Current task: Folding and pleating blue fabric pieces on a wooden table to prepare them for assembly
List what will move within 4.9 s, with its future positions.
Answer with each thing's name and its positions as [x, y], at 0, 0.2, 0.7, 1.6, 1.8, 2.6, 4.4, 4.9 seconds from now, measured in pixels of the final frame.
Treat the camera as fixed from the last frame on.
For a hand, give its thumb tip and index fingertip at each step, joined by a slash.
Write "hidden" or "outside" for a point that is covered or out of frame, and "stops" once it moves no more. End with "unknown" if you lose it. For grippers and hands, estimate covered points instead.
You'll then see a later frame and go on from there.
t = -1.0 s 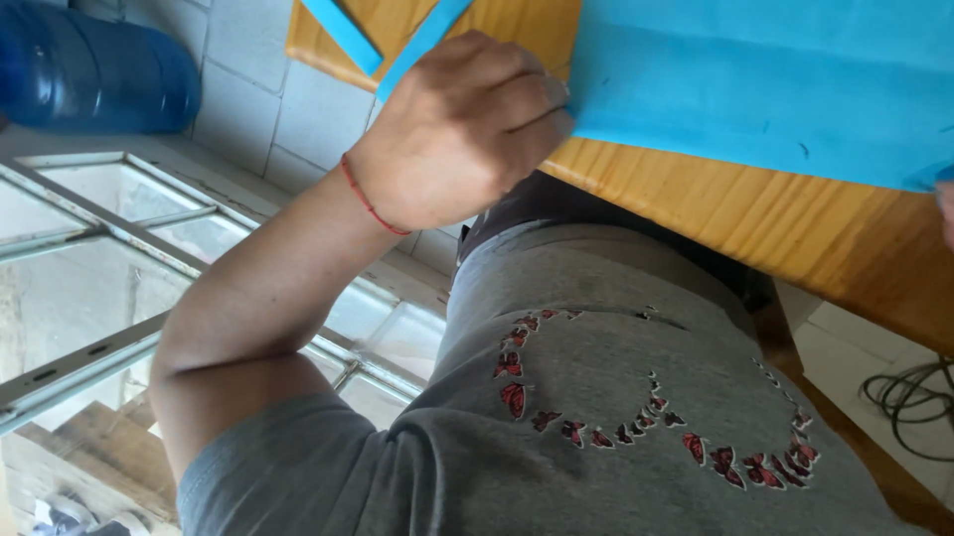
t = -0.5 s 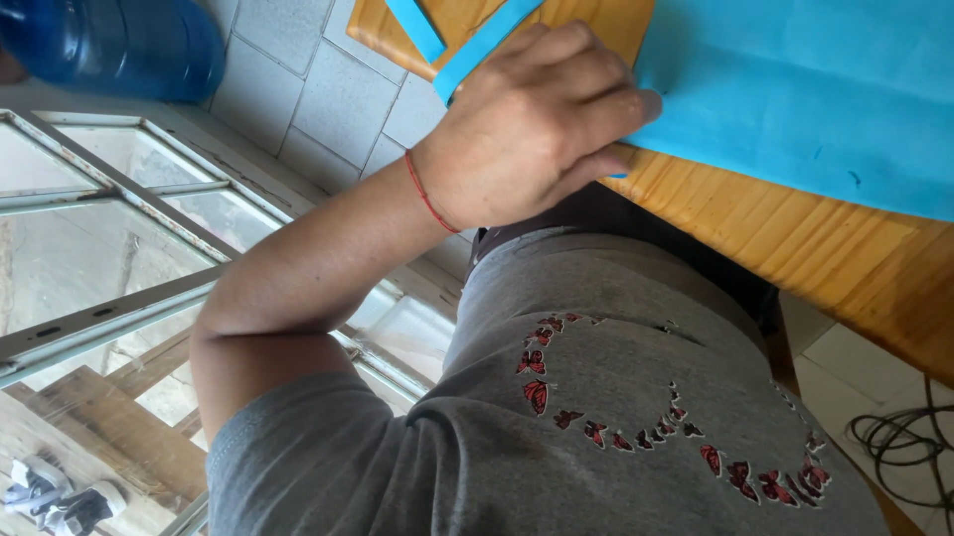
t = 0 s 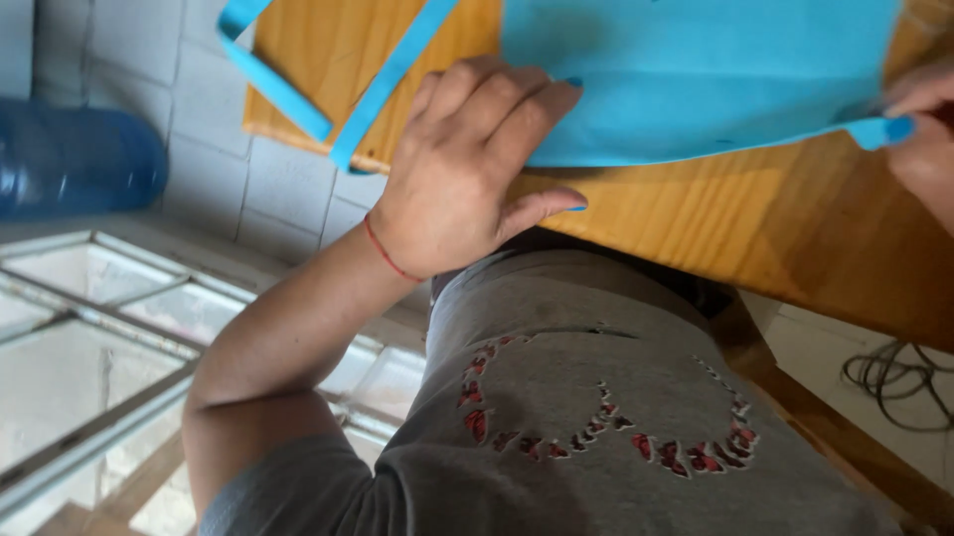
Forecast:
blue rectangular fabric piece: [693, 63] [680, 61] [670, 42] outside outside [771, 10] [680, 17] [686, 60]
left hand: [584, 206]/[568, 95] [600, 156]/[603, 111] [539, 49]/[540, 48] outside outside outside unknown
right hand: [877, 132]/[891, 116] [874, 109]/[870, 109] [925, 56]/[908, 65] [861, 161]/[829, 152] [819, 233]/[797, 201] outside [865, 133]/[825, 192] [938, 102]/outside

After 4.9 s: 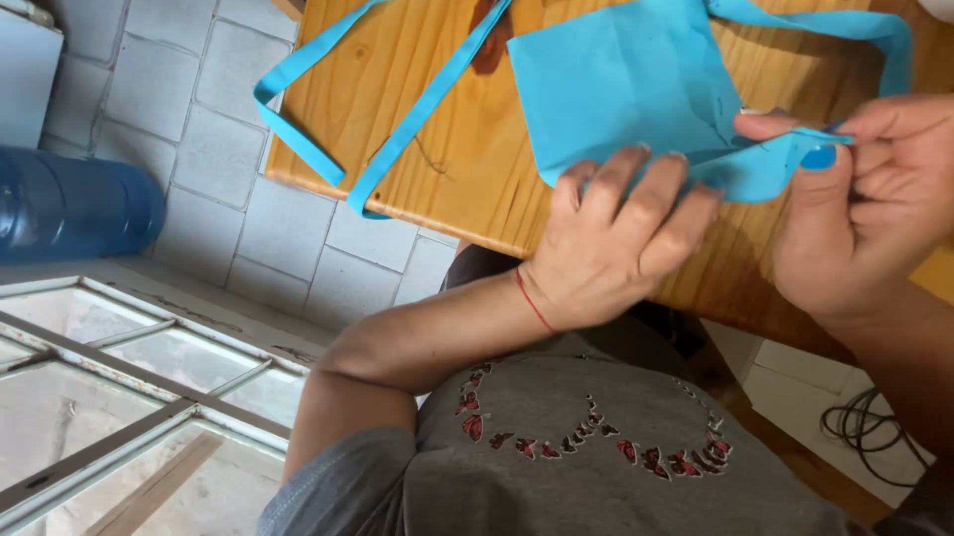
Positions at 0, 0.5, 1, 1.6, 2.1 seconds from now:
blue rectangular fabric piece: [648, 116] [647, 165] [610, 191] [632, 177] [627, 179]
left hand: [691, 209]/[712, 185] [606, 232]/[642, 224] [629, 256]/[730, 183] [656, 198]/[711, 155] [731, 53]/[685, 49]
right hand: [828, 143]/[847, 131] [800, 207]/[814, 194] [693, 302]/[693, 305] [754, 153]/[772, 141] [702, 133]/[718, 124]

